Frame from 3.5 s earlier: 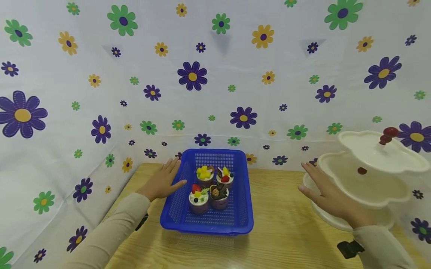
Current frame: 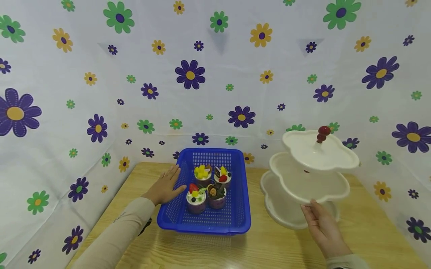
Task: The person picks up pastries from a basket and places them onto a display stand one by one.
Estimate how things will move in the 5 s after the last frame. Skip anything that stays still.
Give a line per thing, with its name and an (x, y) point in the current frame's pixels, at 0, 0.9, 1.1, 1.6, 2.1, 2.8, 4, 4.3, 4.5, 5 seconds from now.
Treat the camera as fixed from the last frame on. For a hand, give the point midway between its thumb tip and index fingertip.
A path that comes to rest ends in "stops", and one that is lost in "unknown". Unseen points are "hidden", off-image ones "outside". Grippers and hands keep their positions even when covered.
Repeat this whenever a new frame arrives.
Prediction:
white three-tier display stand: (309, 177) (290, 176) stops
right hand: (310, 198) (287, 195) (286, 195) (284, 194) (258, 189) (222, 184) (220, 186) (221, 186) (219, 192) (218, 194)

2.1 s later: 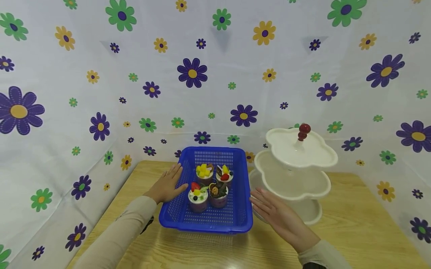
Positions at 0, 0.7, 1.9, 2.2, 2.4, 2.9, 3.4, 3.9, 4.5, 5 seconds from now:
chocolate pastry cup with cookie: (218, 194) (218, 194) (217, 195) (217, 195) (217, 195) (217, 195) (218, 194) (216, 193) (215, 183) (234, 155)
right hand: (260, 188) (224, 183) (221, 185) (222, 185) (221, 191) (220, 193) (221, 189) (219, 190) (217, 184) (235, 152)

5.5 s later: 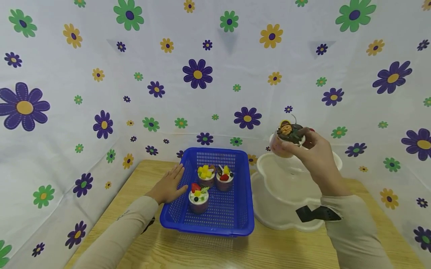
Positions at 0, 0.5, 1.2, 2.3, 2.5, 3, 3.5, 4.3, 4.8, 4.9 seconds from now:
chocolate pastry cup with cookie: (286, 140) (299, 148) stops
right hand: (286, 137) (298, 144) (296, 147) (304, 139) (298, 133) (224, 149) (206, 178) (204, 192) stops

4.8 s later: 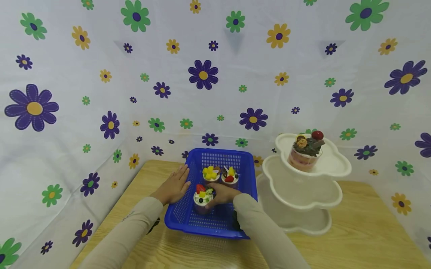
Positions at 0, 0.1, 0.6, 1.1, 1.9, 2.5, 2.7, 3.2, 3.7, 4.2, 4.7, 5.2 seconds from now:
cream pastry cup with strawberry and kiwi: (203, 200) (203, 199) (205, 195) (209, 185) (264, 181) (345, 175) (353, 168) (342, 151) (336, 154) stops
right hand: (207, 194) (207, 194) (209, 189) (212, 180) (265, 178) (346, 173) (355, 165) (344, 150) (336, 155) stops

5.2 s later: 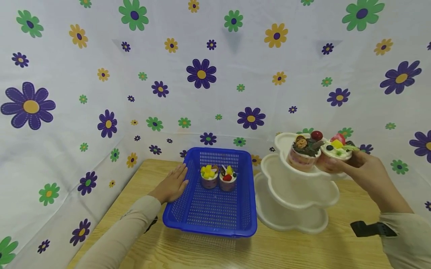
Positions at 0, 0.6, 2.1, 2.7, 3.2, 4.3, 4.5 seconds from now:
cream pastry cup with berry and chocolate wafer: (228, 179) (228, 179) (228, 179) (227, 178) (227, 178) (225, 169) (229, 168)
right hand: (332, 155) (360, 154) (230, 167) (231, 174) (230, 177) (228, 166) (231, 165)

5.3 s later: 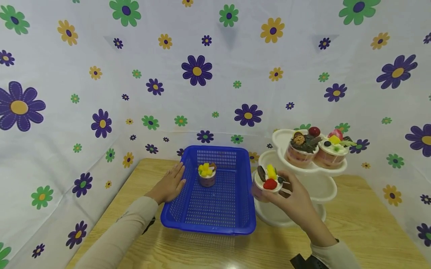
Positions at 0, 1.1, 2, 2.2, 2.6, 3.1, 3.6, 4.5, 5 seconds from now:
cream pastry cup with berry and chocolate wafer: (266, 184) (292, 189) (292, 185) stops
right hand: (268, 179) (295, 185) (294, 181) (295, 182) (295, 182) (300, 185) (303, 201) (221, 157) (217, 160)

